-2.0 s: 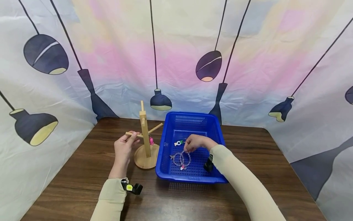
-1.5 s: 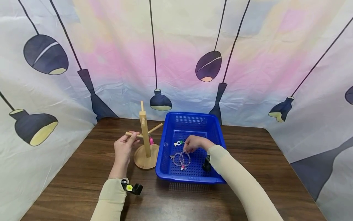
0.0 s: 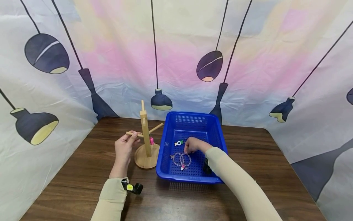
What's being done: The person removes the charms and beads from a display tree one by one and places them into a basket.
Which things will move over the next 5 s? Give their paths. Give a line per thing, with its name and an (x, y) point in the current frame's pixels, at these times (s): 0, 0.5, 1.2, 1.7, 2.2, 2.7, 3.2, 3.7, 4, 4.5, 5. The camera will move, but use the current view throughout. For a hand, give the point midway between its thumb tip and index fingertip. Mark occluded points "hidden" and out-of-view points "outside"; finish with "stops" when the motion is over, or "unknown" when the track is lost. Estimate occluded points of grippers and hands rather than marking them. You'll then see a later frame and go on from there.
right hand: (182, 153) (181, 154) (179, 144) (174, 135) (167, 129) (161, 126) (157, 125) (156, 124) (157, 125) (157, 126) (156, 131)

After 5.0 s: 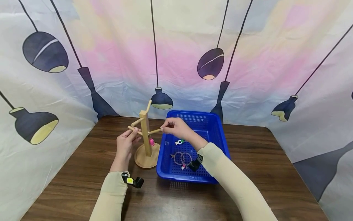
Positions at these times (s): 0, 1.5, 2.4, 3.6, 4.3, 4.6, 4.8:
left hand: (132, 129) (139, 126) (141, 125) (132, 120) (128, 114) stops
right hand: (156, 131) (152, 139) (146, 142) stops

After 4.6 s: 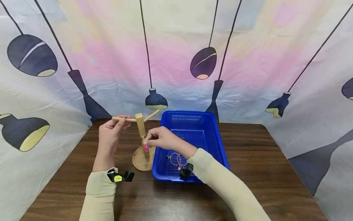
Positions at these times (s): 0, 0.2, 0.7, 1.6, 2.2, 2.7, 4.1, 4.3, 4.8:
right hand: (140, 144) (140, 144) (139, 144) (144, 135) (141, 139) stops

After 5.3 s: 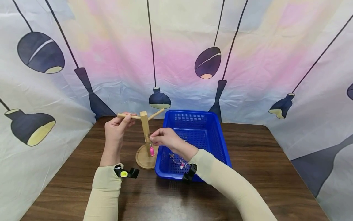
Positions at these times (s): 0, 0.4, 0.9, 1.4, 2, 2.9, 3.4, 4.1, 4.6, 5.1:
pink charm keychain: (152, 149) (152, 150) (151, 151) (152, 151) (153, 150) (168, 144) (173, 143) (175, 147) (176, 151) (177, 151)
right hand: (145, 139) (145, 140) (146, 141) (145, 141) (147, 141) (162, 135) (168, 135) (169, 139) (170, 144) (172, 143)

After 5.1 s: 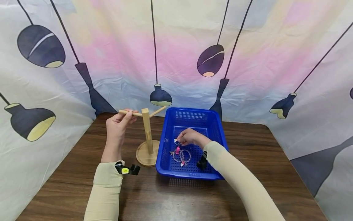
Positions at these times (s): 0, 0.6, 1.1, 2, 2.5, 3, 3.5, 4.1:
right hand: (173, 141) (176, 138) (177, 138) (178, 141) (178, 142) (178, 142) (178, 143) (180, 127)

